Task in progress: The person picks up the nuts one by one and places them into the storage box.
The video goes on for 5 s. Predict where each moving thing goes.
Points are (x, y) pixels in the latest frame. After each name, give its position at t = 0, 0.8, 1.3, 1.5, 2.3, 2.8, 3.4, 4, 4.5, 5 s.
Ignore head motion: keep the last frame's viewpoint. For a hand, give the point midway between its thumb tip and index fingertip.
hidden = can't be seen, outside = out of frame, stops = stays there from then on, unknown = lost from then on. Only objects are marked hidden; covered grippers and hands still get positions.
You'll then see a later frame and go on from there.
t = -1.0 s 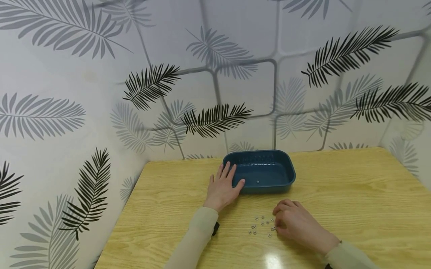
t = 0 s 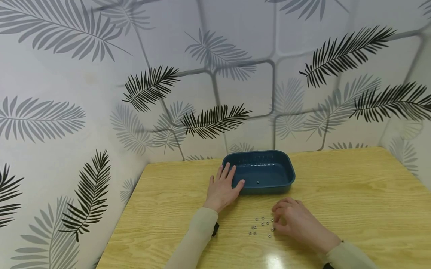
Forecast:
small silver hex nut: (273, 223) (271, 211) (271, 199) (270, 196) (268, 182) (265, 174) (262, 169) (261, 167) (260, 171) (262, 174)
right hand: (271, 217) (268, 206) (267, 196) (267, 193) (265, 180) (262, 172) (261, 167) (259, 164) (258, 169) (260, 171)

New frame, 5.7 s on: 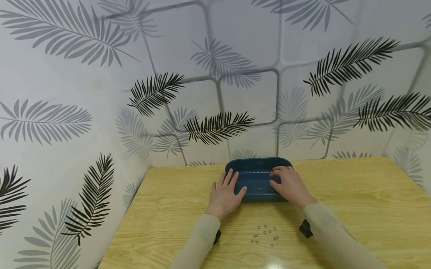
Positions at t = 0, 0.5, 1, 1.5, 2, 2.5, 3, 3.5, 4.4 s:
right hand: (267, 176) (269, 178) (269, 181) (269, 187) (269, 195) (269, 204) (271, 211) (272, 217) (275, 224)

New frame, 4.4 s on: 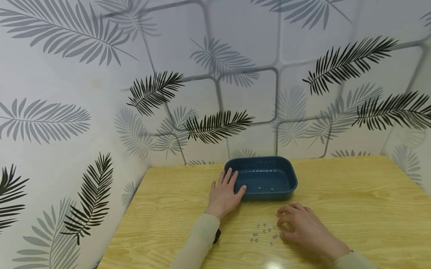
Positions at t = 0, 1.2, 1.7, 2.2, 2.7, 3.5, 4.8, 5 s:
small silver hex nut: (274, 227) (274, 227) (273, 227) (273, 227) (272, 227) (275, 223) (273, 191) (270, 188)
right hand: (275, 223) (273, 224) (269, 222) (266, 220) (267, 221) (273, 217) (269, 190) (267, 186)

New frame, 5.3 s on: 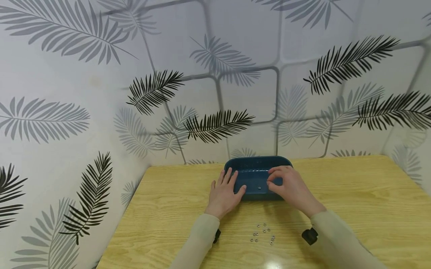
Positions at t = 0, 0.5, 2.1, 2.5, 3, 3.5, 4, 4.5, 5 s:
small silver hex nut: (267, 182) (265, 173) (267, 189) stops
right hand: (265, 180) (263, 171) (260, 173) (261, 175) (262, 177) (265, 183) (265, 193) (268, 201) (269, 208)

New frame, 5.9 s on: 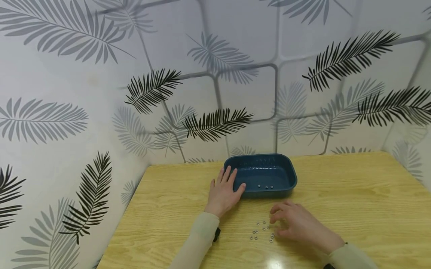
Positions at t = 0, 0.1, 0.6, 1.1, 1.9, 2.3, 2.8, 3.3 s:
small silver hex nut: (273, 235) (273, 235) (273, 235) (272, 233) (270, 233) (269, 227) (269, 221) (268, 213)
right hand: (269, 221) (269, 223) (267, 225) (268, 226) (268, 225) (267, 220) (267, 216) (265, 209)

